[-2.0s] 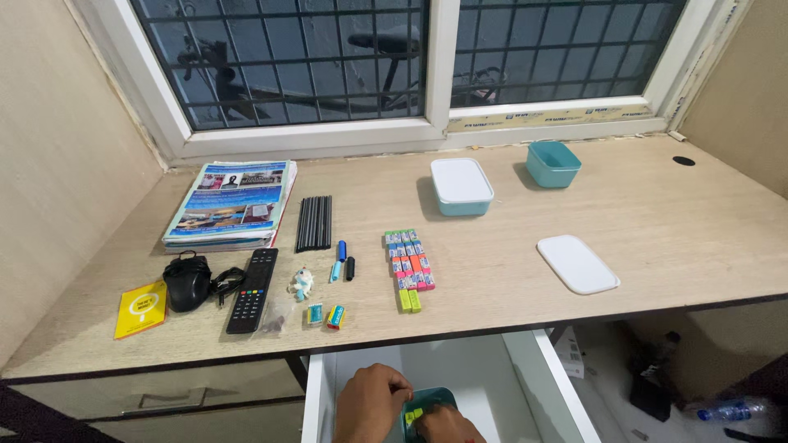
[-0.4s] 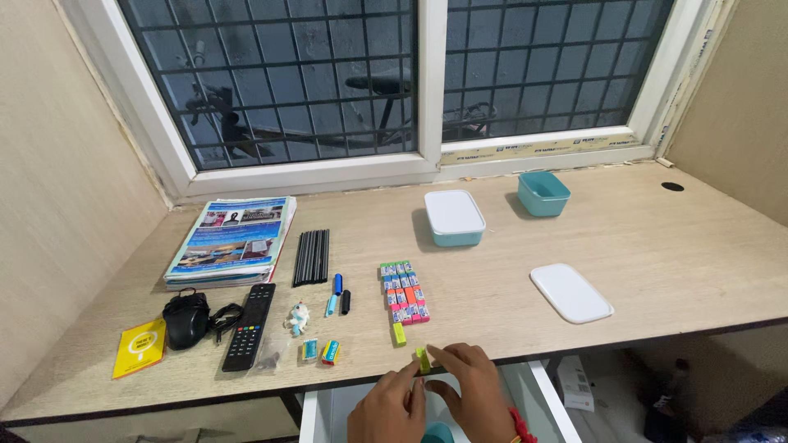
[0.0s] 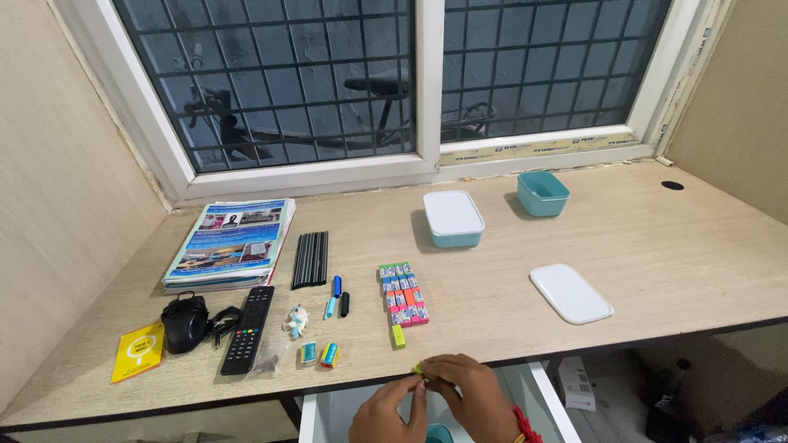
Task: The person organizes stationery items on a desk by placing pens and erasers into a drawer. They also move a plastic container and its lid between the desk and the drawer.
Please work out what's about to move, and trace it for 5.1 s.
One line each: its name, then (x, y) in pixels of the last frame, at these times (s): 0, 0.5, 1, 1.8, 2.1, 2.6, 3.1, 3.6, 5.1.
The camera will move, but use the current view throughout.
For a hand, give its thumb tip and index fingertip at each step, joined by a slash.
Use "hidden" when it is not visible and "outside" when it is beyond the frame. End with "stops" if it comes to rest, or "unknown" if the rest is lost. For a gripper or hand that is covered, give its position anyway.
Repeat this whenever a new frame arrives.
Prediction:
yellow-green eraser: (419, 369) (430, 418) hidden hidden hidden hidden hidden hidden hidden
yellow-green eraser: (398, 335) (398, 335) (398, 335) (398, 335) (398, 335) (397, 335) (411, 365) (421, 400) hidden
left hand: (420, 391)/(419, 381) (420, 409)/(416, 402) (415, 421)/(418, 422) (401, 431)/(404, 436) (400, 424)/(403, 423) (385, 352)/(387, 338) (402, 376)/(402, 366) (409, 400)/(410, 395) (391, 436)/(404, 418)
right hand: (430, 387)/(421, 364) (435, 435)/(419, 404) outside outside outside/(421, 436) (427, 351)/(409, 327) (425, 378)/(413, 347) (429, 432)/(420, 393) outside

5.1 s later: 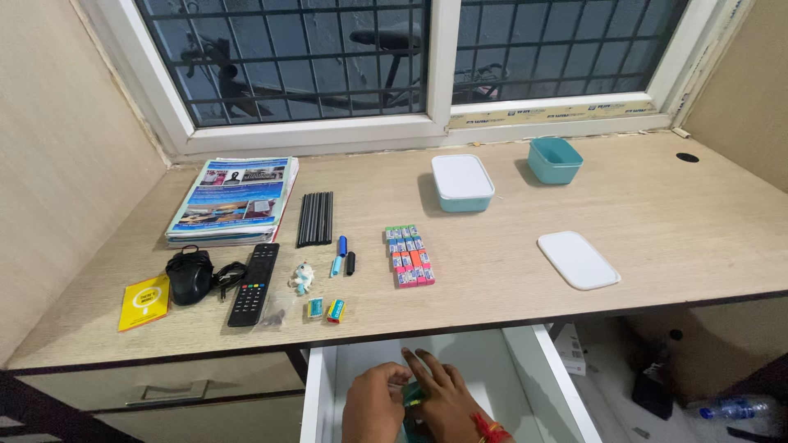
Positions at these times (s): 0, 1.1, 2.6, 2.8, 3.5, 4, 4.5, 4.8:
pink eraser in a printed sleeve: (401, 278) (401, 278) (411, 338) (415, 340) (415, 384) (426, 396) hidden hidden
left hand: (394, 393)/(407, 377) (387, 300)/(383, 280) (398, 348)/(401, 328) (403, 349)/(405, 331) (405, 373)/(407, 378) (403, 378)/(405, 385) stops
right hand: (416, 424)/(413, 417) (423, 302)/(408, 280) (417, 347)/(415, 333) (423, 347)/(416, 322) (425, 405)/(414, 376) (437, 418)/(429, 398) (427, 434)/(418, 428) (426, 437)/(419, 424)

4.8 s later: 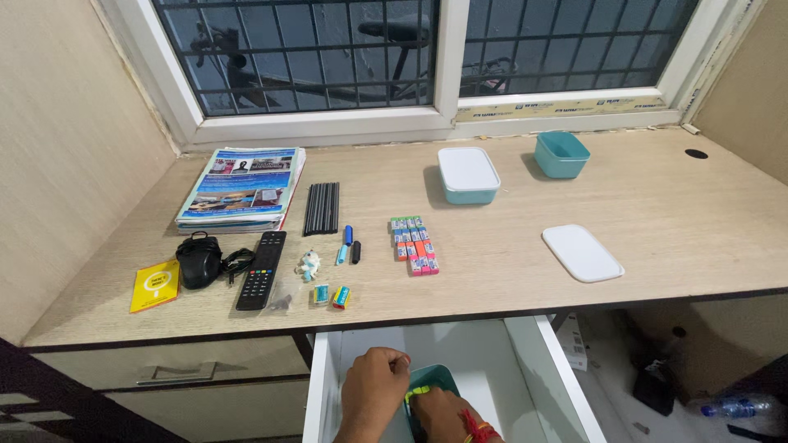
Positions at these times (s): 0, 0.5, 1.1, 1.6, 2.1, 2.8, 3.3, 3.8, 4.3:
pink eraser in a printed sleeve: (415, 266) (415, 266) (417, 276) (418, 285) (425, 324) hidden hidden hidden hidden
left hand: (406, 364)/(407, 370) (408, 363)/(409, 367) (404, 278)/(401, 253) (416, 299)/(407, 270) (412, 341)/(411, 305) (402, 337)/(409, 330) (404, 339)/(411, 332) (404, 339)/(410, 333) (404, 310)/(403, 289)
right hand: (429, 423)/(422, 410) (428, 416)/(429, 410) (425, 281)/(418, 267) (432, 308)/(420, 297) (427, 344)/(421, 314) (439, 431)/(437, 418) (441, 425)/(429, 419) (435, 414)/(430, 411) (437, 358)/(433, 355)

